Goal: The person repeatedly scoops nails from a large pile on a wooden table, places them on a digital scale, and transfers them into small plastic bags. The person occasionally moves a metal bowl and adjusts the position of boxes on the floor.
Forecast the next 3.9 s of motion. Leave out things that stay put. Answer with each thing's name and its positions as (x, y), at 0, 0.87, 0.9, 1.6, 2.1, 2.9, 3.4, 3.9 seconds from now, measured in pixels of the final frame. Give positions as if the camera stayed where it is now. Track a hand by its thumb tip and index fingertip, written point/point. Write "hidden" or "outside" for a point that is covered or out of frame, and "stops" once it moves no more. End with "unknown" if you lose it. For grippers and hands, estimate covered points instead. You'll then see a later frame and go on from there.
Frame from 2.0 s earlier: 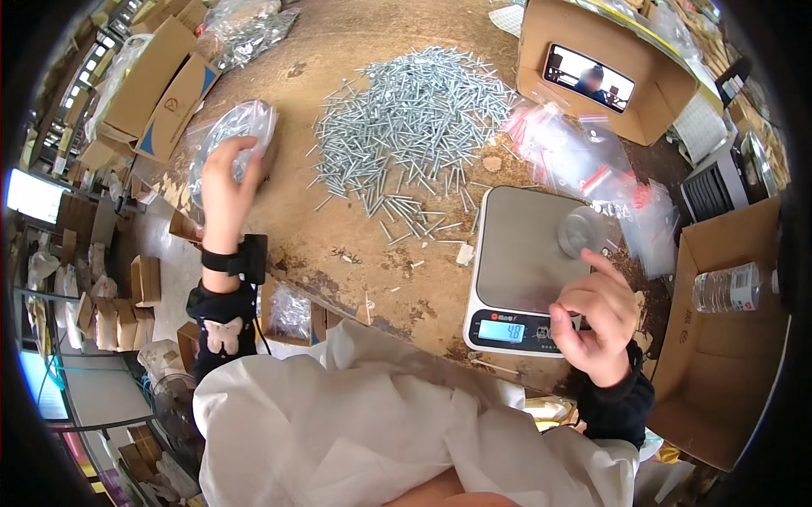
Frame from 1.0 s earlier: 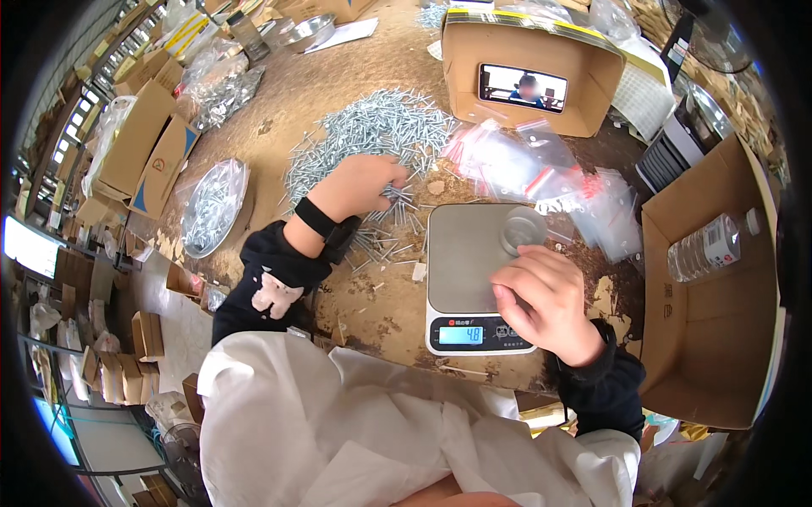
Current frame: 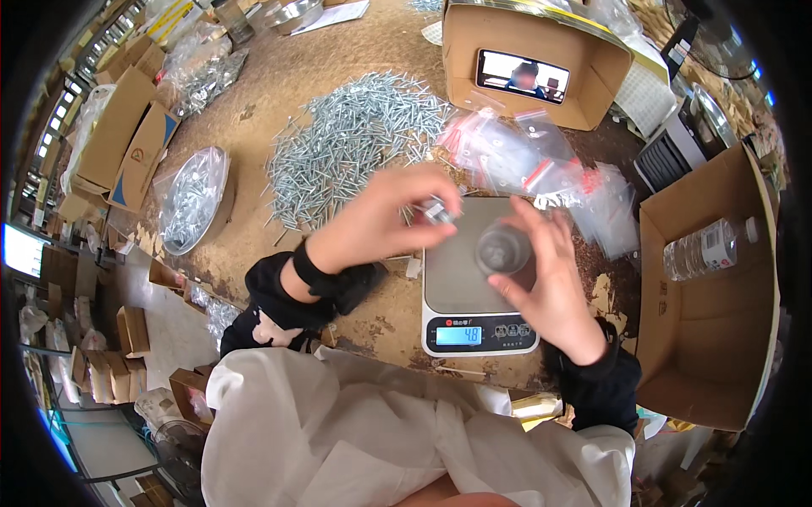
small clear plastic cup: (502, 250) (477, 262) stops
clear zip bag: hidden hidden hidden hidden (571, 200) (581, 194) (518, 268) (484, 340)
handful of silver nails: (436, 212) (491, 271) (477, 263) stops
left hand: (446, 230)/(448, 214) (469, 265)/(485, 256) (463, 250)/(477, 241) (361, 169)/(353, 158) (363, 157)/(360, 153) (486, 294)/(487, 260) (488, 299)/(482, 286) (489, 343)/(482, 340)
right hand: (501, 278)/(515, 201) (533, 243)/(539, 198) (544, 237)/(549, 201) (565, 222)/(572, 212) (567, 220)/(572, 220) (561, 222)/(571, 226) (499, 306)/(506, 295) (488, 329)/(495, 335)

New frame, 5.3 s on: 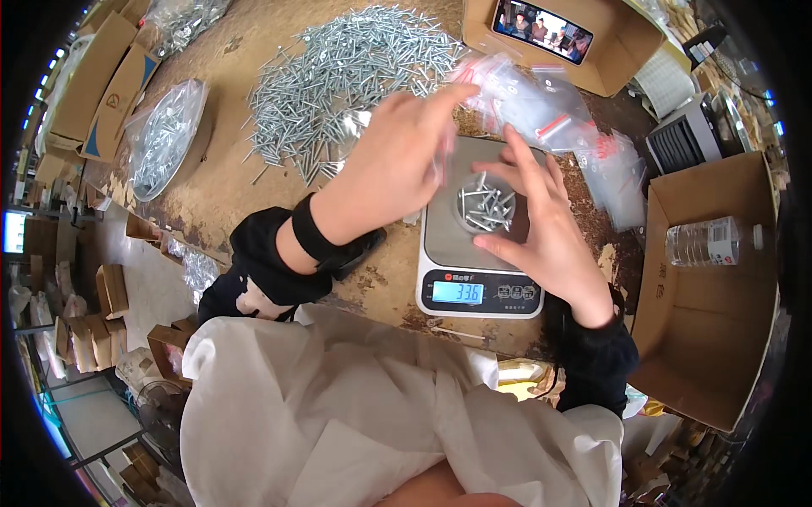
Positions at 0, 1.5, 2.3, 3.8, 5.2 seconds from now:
small clear plastic cup: (486, 204) hidden (525, 199) stops
clear zip bag: (400, 133) hidden (514, 250) (200, 93) (169, 129)
handful of silver nails: (486, 207) hidden hidden (234, 114) hidden
left hand: (430, 150)/(476, 94) (516, 268)/(514, 228) (515, 268)/(526, 233) (146, 103)/(161, 101) (301, 122)/(319, 104)
right hand: (484, 244)/(512, 132) (507, 261)/(514, 208) (520, 267)/(542, 256) (563, 250)/(573, 250) (542, 253)/(547, 253)

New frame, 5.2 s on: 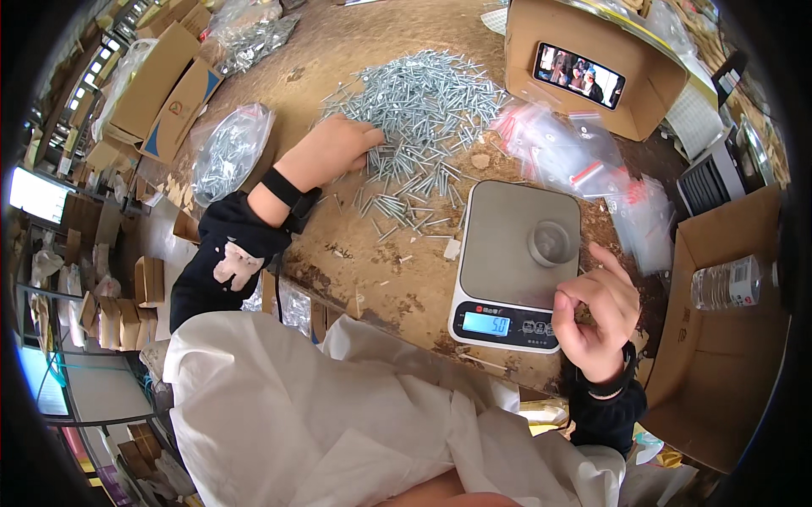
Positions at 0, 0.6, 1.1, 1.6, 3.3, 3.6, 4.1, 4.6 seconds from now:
small clear plastic cup: (551, 243) (541, 249) (534, 259) (526, 259) stops
handful of silver nails: (377, 153) (516, 216) (529, 261) stops
left hand: (358, 156)/(376, 141) (502, 224)/(524, 211) (475, 197)/(492, 155) (414, 160)/(408, 140) (461, 165)/(456, 144) (412, 110)/(406, 87) (405, 108)/(396, 78) (445, 141)/(446, 124)
right hand: (563, 290)/(566, 290) (534, 278)/(565, 196) (524, 286)/(558, 203) (532, 288)/(580, 198) (642, 239)/(647, 225) (639, 237)/(643, 227) (649, 241)/(655, 229) (651, 234)/(658, 226)

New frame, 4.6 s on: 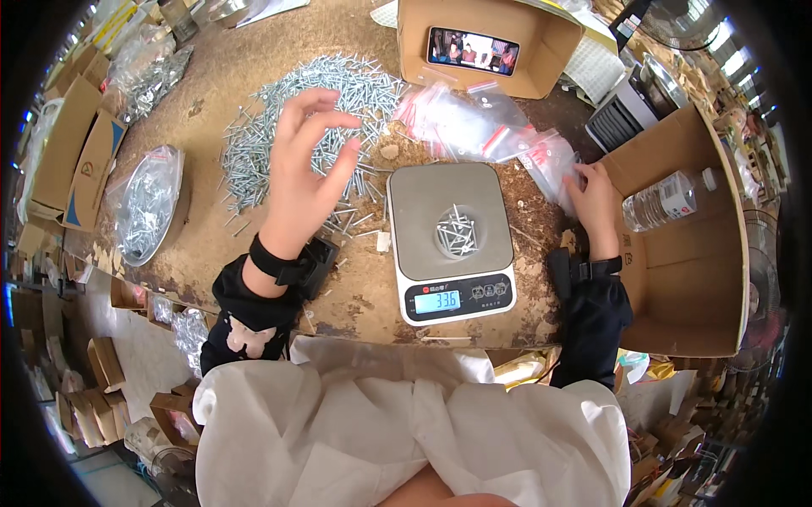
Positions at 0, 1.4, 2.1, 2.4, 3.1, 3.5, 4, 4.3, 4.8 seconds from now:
small clear plastic cup: (458, 232) (458, 232) (458, 232) (461, 232) (470, 233) (476, 234) (478, 232) (475, 250) (490, 233)
clear zip bag: (554, 170) (449, 229) (420, 287) (404, 298) (422, 240) (437, 261) (430, 257) (443, 260) (440, 263)
handful of silver nails: (457, 233) (457, 233) (457, 233) (459, 233) (465, 234) (476, 234) (476, 233) (447, 255) (442, 263)
left hand: (353, 141)/(352, 124) (439, 262)/(417, 256) (426, 258)/(408, 268) (447, 313)/(449, 274) (426, 256)/(438, 213) (458, 288)/(469, 216) (458, 282)/(458, 233) (465, 292)/(468, 243) (466, 291)/(467, 253)
right hand: (571, 179)/(576, 171) (532, 241)/(511, 186) (449, 309)/(451, 305) (433, 315)/(445, 303) (454, 263)/(449, 168) (453, 258)/(465, 182) (464, 265)/(477, 158) (440, 282)/(458, 171) (475, 258)/(476, 175)

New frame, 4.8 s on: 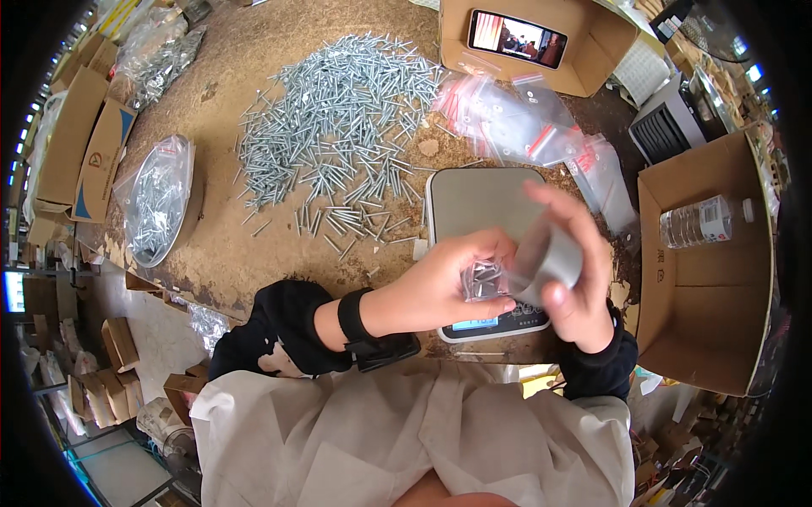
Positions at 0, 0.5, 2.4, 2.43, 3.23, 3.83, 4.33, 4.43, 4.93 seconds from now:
small clear plastic cup: (546, 261) (548, 254) (504, 215) (504, 215) (504, 215) (504, 215) (531, 178) (563, 152) (584, 147)
clear zip bag: (483, 280) (479, 280) (456, 315) (455, 314) (513, 300) (489, 265) (482, 237) stops
left hand: (508, 310)/(512, 270) (505, 307)/(508, 276) (491, 350)/(520, 248) (491, 352)/(520, 248) (486, 309)/(488, 299) (477, 245)/(479, 243) (447, 196)/(439, 151) (439, 188)/(434, 149) (454, 203)/(449, 159)
right hand: (530, 291)/(532, 189) (557, 286)/(530, 192) (500, 352)/(471, 320) (498, 352)/(474, 321) (497, 307)/(514, 296) (523, 266)/(547, 269) (549, 209)/(556, 197) (574, 187)/(584, 177) (584, 179)/(601, 172)

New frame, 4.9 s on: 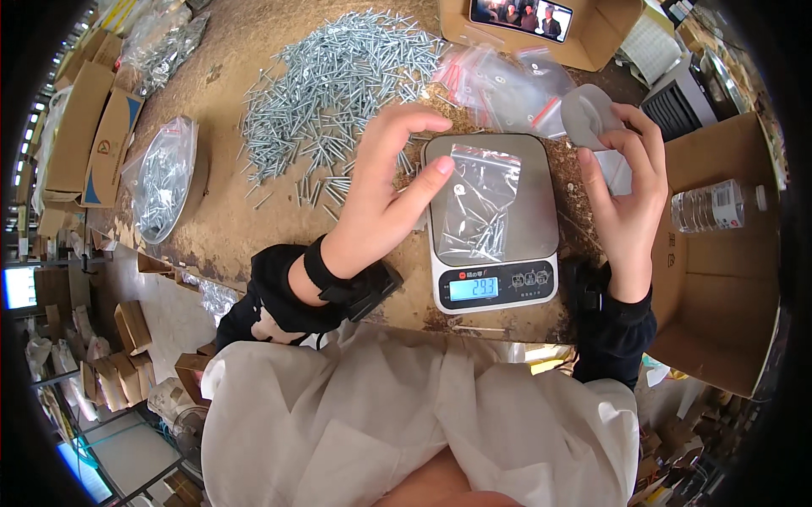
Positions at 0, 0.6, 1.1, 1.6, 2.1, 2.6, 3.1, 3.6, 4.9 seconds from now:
small clear plastic cup: (589, 117) (532, 190) (528, 204) (535, 213) (567, 198) (513, 285) (402, 337) (402, 315) (351, 301)
metal bowl: (169, 180) (169, 180) (169, 180) (171, 177) (170, 264) (220, 355) (261, 339) hidden hidden
clear zip bag: (478, 203) (382, 164) (173, 163) (180, 158) (182, 227) hidden hidden hidden hidden
handful of silver nails: (477, 233) (378, 185) hidden hidden hidden hidden hidden hidden hidden
left hand: (451, 169)/(446, 125) (336, 167)/(333, 157) (140, 194)/(137, 191) (144, 219)/(154, 218) (165, 295)/(166, 293) (221, 383)/(222, 383) (249, 359)/(252, 359) (241, 333)/(241, 335) (144, 270)/(167, 274)
right hand: (589, 150)/(607, 143) (525, 222)/(568, 209) (525, 237)/(565, 225) (530, 245)/(571, 233) (574, 228)/(585, 204) (495, 326)/(540, 275) (398, 366)/(435, 338) (403, 344)/(430, 308) (342, 328)/(376, 304)

